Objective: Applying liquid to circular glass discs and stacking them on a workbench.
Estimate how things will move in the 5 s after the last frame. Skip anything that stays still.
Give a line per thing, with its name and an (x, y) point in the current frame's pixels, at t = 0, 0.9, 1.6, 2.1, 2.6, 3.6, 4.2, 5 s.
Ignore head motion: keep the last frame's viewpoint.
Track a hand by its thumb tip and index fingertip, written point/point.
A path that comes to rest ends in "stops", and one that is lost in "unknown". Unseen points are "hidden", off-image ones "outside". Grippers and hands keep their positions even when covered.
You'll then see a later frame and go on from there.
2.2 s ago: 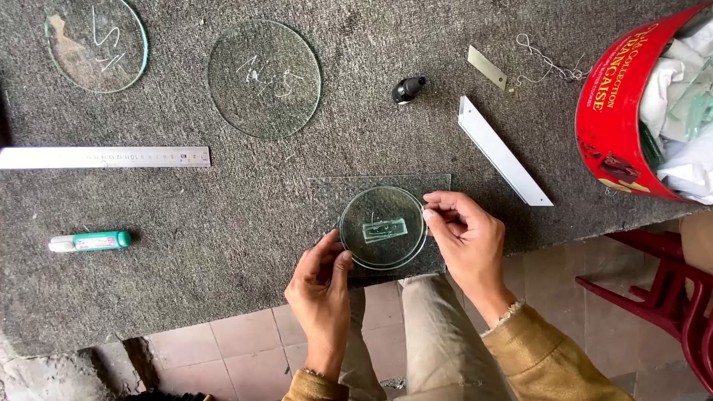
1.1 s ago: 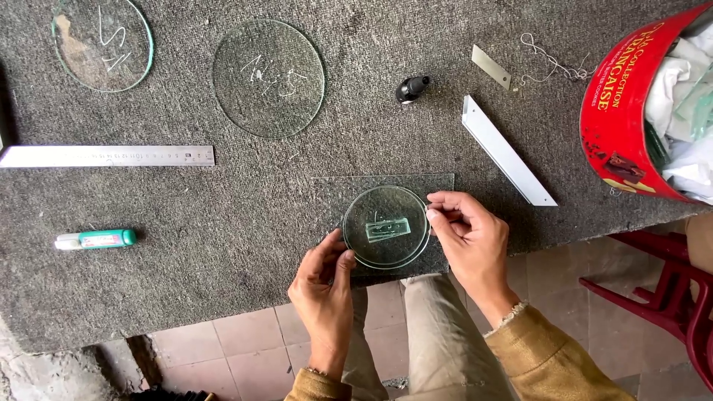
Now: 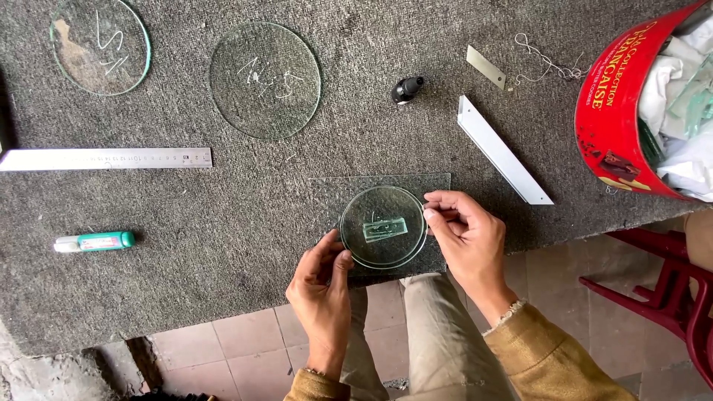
left hand: (347, 253)/(333, 232) (297, 272)/(218, 240) (293, 273)/(219, 241) unknown

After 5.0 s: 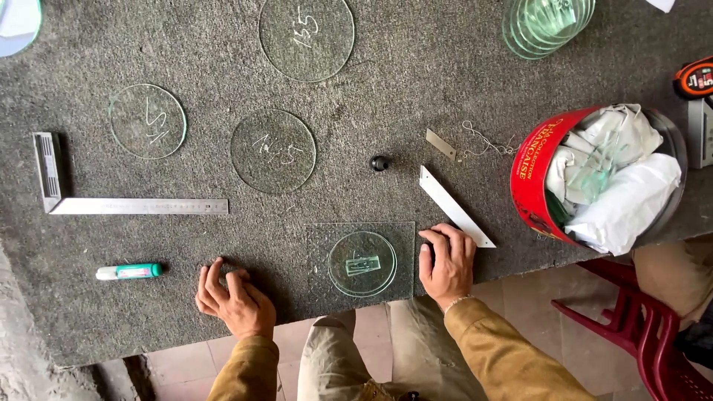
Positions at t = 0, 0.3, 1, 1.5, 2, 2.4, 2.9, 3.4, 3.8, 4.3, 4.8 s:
left hand: (242, 282)/(248, 278) (243, 286)/(250, 285) (289, 284)/(267, 258) (304, 299)/(299, 269) (301, 299)/(302, 267) (302, 300)/(302, 266) (314, 308)/(308, 269) (314, 314)/(300, 273) (313, 307)/(297, 270) (305, 285)/(285, 255) (297, 294)/(285, 260)
right hand: (427, 242)/(422, 232) (428, 244)/(424, 233) (424, 253)/(421, 241) (425, 235)/(418, 210) (425, 237)/(420, 213) (422, 248)/(417, 222) (432, 226)/(426, 203) (418, 251)/(416, 222) (432, 240)/(425, 225) (431, 245)/(424, 228) (427, 249)/(421, 229)

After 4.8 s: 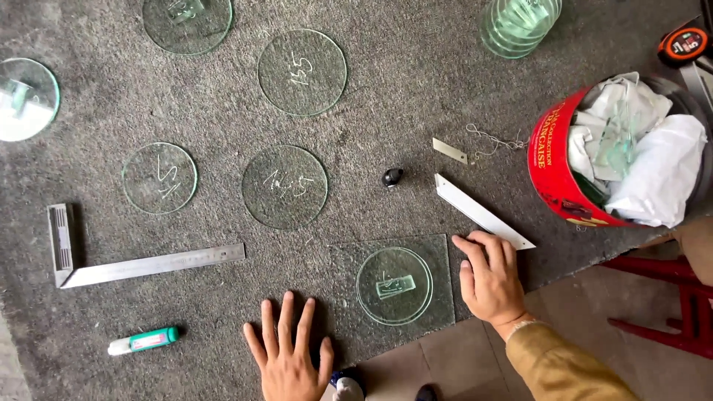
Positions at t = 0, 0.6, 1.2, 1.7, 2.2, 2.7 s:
left hand: (328, 341)/(309, 300) (339, 325)/(327, 297) (348, 308)/(339, 293) (364, 309)/(354, 295) stops
right hand: (466, 260)/(454, 239) (464, 260)/(454, 241) (453, 255)/(445, 245) (437, 263)/(433, 254) (434, 264)/(430, 258) (432, 264)/(428, 260)

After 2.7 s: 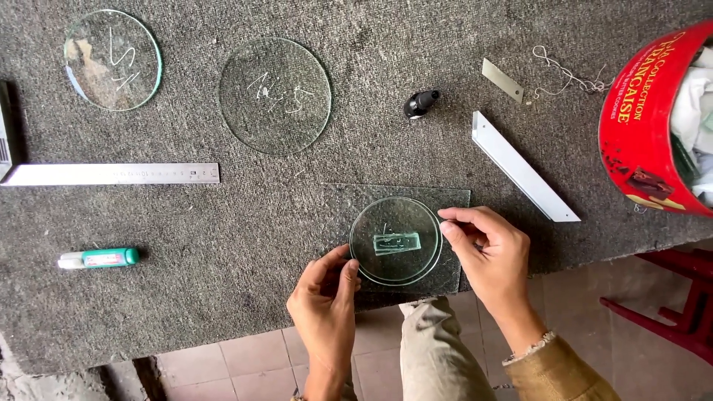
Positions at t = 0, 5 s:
left hand: (353, 262)/(348, 248) (207, 262)/(175, 241)
right hand: (446, 224)/(441, 217) (647, 228)/(644, 237)

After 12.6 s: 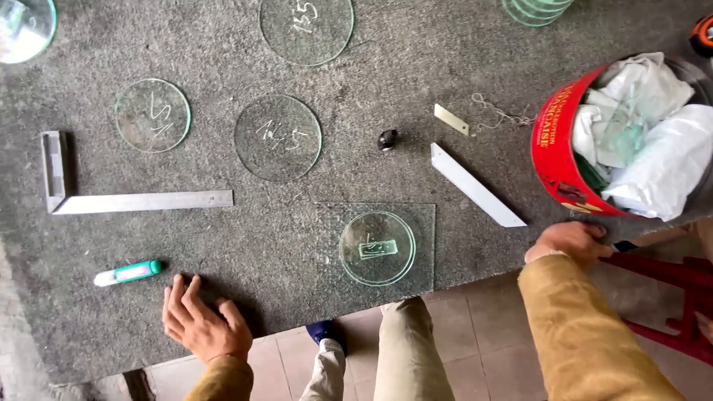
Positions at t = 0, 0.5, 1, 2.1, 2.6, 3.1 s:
right hand: (603, 236)/(604, 244) (573, 282)/(582, 255) (568, 281)/(580, 254) (564, 257)/(592, 237) (542, 265)/(588, 231) (548, 257)/(593, 239)

